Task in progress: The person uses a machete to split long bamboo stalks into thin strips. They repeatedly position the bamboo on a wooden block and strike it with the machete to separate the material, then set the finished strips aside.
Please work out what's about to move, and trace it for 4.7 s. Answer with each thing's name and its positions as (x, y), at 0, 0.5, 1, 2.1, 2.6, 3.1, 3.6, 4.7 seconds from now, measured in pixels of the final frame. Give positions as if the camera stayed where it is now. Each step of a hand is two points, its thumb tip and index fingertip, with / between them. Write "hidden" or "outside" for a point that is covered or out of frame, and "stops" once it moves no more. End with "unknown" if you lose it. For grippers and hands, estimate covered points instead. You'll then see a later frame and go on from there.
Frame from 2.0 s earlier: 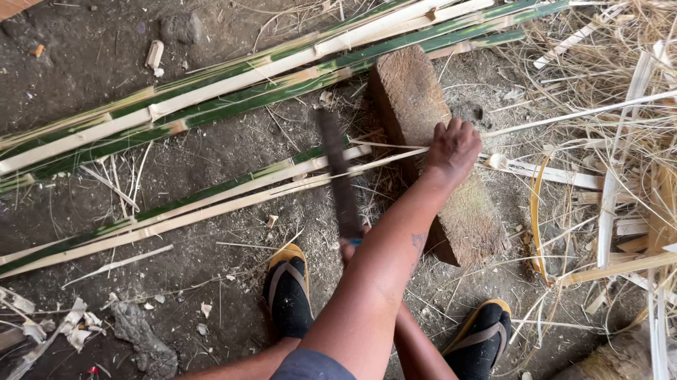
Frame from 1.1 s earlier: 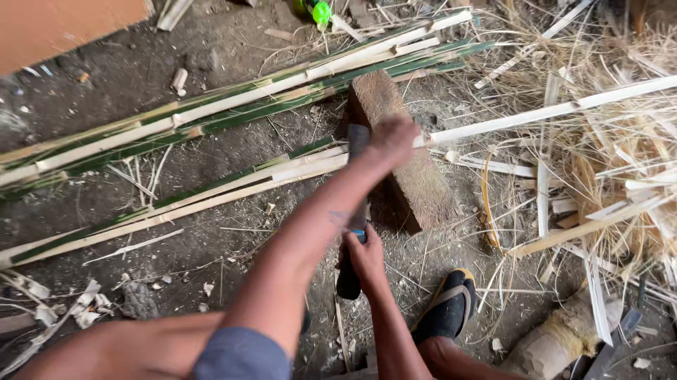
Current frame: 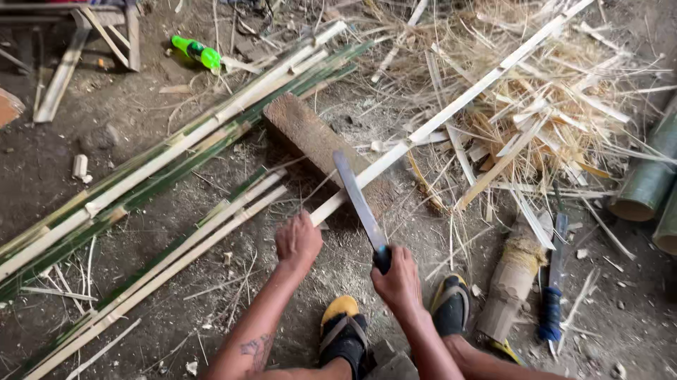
machete with black handle: (363, 211) (344, 239) (408, 181) (333, 244) (384, 190) (408, 180) (381, 184) (397, 161)
long pale bamboo strip: (450, 110) (440, 124) (436, 125) (430, 121) (419, 125) (427, 133) (399, 139) (353, 157)
left hand: (305, 232)/(298, 231) (301, 252)/(297, 255) (291, 256)/(289, 257) (290, 256)/(284, 264) (270, 274)/(265, 275) (245, 277)/(239, 276) (279, 233)/(273, 242) (237, 270)/(232, 262)
right hand: (377, 269)/(390, 250) (372, 259)/(391, 254) (422, 221)/(432, 216) (396, 256)/(392, 247) (410, 241)/(411, 235) (435, 218)/(440, 205) (419, 226)/(422, 218) (427, 216)/(430, 202)

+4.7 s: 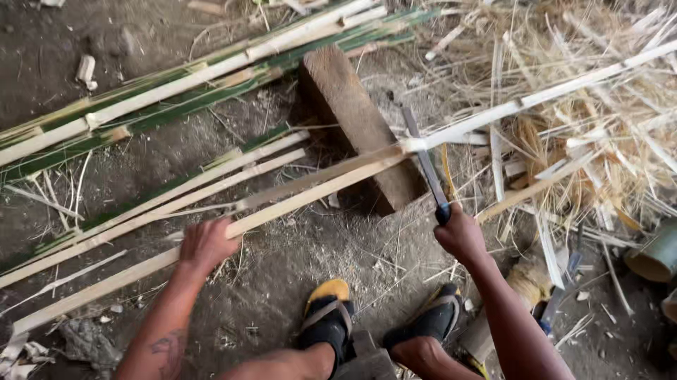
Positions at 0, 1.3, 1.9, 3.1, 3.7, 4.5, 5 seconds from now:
machete with black handle: (429, 172) (350, 233) (393, 197) (422, 191) (427, 196) (422, 195) (446, 203)
long pale bamboo strip: (386, 156) (372, 182) (350, 189) (310, 201) (308, 203) (285, 210) (287, 215)
left hand: (239, 243)/(234, 232) (254, 237)/(242, 236) (276, 225)/(270, 224) (258, 222)/(250, 214) (270, 216)/(263, 218) (246, 222)/(240, 215) (249, 221)/(243, 217)
right hand: (445, 236)/(451, 222) (411, 257)/(409, 240) (417, 250)/(422, 244) (432, 247)/(443, 233) (426, 257)/(430, 247) (441, 246)/(449, 235) (447, 257)/(458, 244)

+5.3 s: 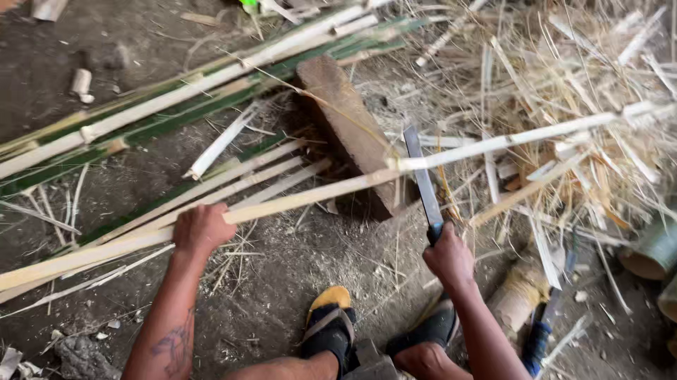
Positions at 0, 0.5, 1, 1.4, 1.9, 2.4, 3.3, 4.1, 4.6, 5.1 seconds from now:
machete with black handle: (426, 190) (371, 204) (371, 202) (371, 199) (352, 221) (428, 194) (362, 216) (404, 205) (390, 213) (455, 184)
long pale bamboo strip: (264, 209) (264, 206) (246, 203) (243, 219) (237, 227) (201, 241) (222, 247) (203, 251) (189, 248) (195, 234)
peeled bamboo shaving: hidden hidden hidden hidden hidden hidden (308, 157) (293, 186) (272, 170) (262, 185)
left hand: (231, 217)/(224, 215) (307, 203)/(297, 200) (262, 211)/(257, 213) (293, 213)/(285, 207) (277, 218)/(273, 218) (253, 224)/(243, 224) (306, 208)/(300, 215) (273, 228)/(274, 223) (256, 226)/(252, 228) (244, 218)/(241, 225)
right hand: (431, 250)/(442, 235) (398, 253)/(403, 243) (415, 249)/(419, 239) (408, 258)/(410, 246) (406, 260)/(406, 242) (432, 251)/(439, 238) (419, 257)/(418, 239) (424, 259)/(428, 246) (447, 251)/(447, 239) (457, 237)/(464, 229)

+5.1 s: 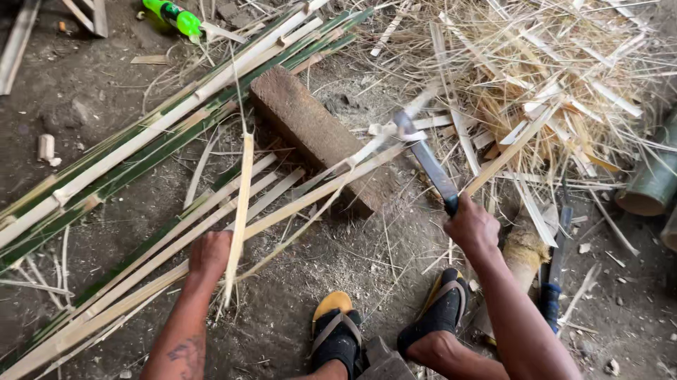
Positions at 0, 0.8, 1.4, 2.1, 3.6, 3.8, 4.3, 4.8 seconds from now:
machete with black handle: (432, 169) (443, 178) (377, 216) (407, 216) (406, 228) (395, 231) (395, 234) (395, 228)
long pale bamboo strip: (169, 277) (194, 264) (142, 285) (142, 285) (142, 285) (142, 285) (178, 253) (321, 183)
peeled bamboo shaving: (242, 206) (249, 219) (299, 215) (308, 141) (440, 134) (458, 131) stops
left hand: (231, 242)/(230, 250) (257, 223)/(249, 219) (282, 243)/(271, 234) (292, 208)/(287, 209) (405, 144)/(415, 141) (360, 144)/(381, 116) (203, 237)/(202, 232) (302, 178)/(264, 152)
right hand: (443, 222)/(449, 212) (448, 237)/(455, 228) (385, 274)/(389, 260) (384, 269)/(395, 260) (391, 272)/(397, 276) (386, 276)/(394, 279) (383, 269)/(384, 272) (388, 263)/(389, 269)

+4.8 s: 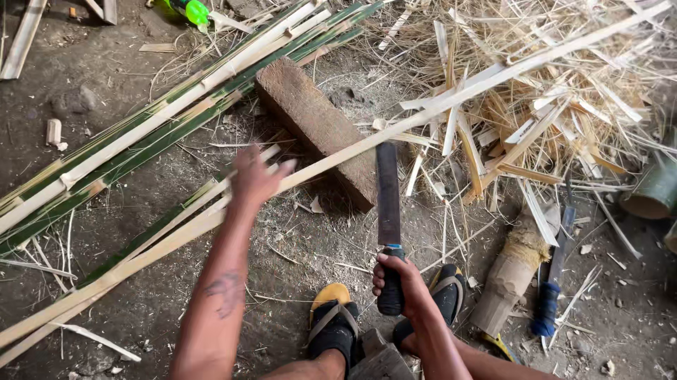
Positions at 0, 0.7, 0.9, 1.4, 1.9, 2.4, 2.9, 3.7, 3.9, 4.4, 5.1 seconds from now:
machete with black handle: (389, 222) (380, 225) (392, 218) (371, 186) (330, 197) (327, 218) (350, 172) (330, 204) (350, 170) (431, 129) (404, 145)
long pale bamboo strip: (307, 172) (329, 157) (360, 148) (411, 105) (430, 96) (413, 102) (400, 101) (443, 88) (435, 80) (440, 87) (479, 67)
left hand: (299, 170)/(262, 143) (308, 196)/(283, 157) (244, 231)/(239, 214) (275, 217)/(253, 184) (259, 227)/(255, 232) (254, 231)/(251, 241) (246, 235)/(242, 240) (289, 216)/(278, 227) (290, 215)/(282, 227) (273, 227)/(258, 238) (298, 210)/(286, 210)
right hand: (381, 257)/(382, 262) (368, 261)/(370, 263) (369, 260)/(372, 260) (383, 244)/(401, 226) (356, 240)/(375, 237) (369, 241)/(387, 231) (368, 219)/(389, 214) (370, 238)/(387, 230) (373, 213)/(393, 209) (440, 171)/(456, 178) (426, 188)/(441, 192)

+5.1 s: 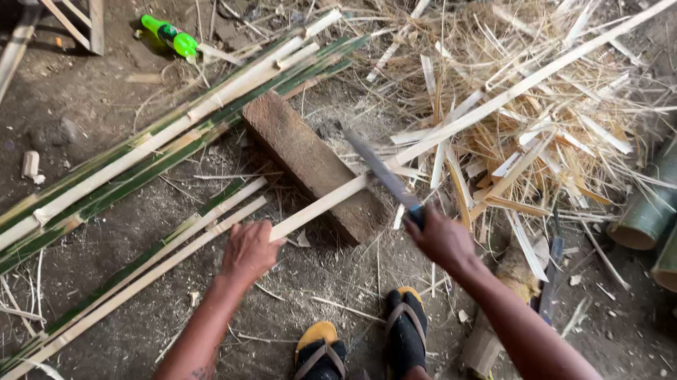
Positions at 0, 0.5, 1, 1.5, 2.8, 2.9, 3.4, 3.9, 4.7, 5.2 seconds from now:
machete with black handle: (389, 180) (423, 167) (446, 159) (411, 181) (362, 201) (349, 212) (353, 212) (336, 226) (454, 160) (406, 177)
long pale bamboo strip: (465, 120) (459, 127) (451, 136) (450, 138) (431, 140) (408, 154) (375, 174) (368, 177) (354, 193) (371, 166)
left hand: (278, 240)/(266, 239) (269, 243)/(253, 257) (260, 251)/(251, 264) (270, 237)/(264, 247) (331, 209)/(325, 216) (304, 221)/(303, 225) (276, 240)/(276, 248) (279, 231)/(276, 236) (248, 252)/(241, 258) (292, 227)/(283, 227)
right hand: (409, 225)/(423, 228) (422, 212)/(439, 221) (440, 196)/(456, 206) (411, 225)/(429, 229) (394, 242)/(407, 242) (391, 244)/(407, 238) (396, 239)/(413, 237) (386, 256)/(399, 250) (453, 199)/(472, 204) (420, 224)/(437, 221)

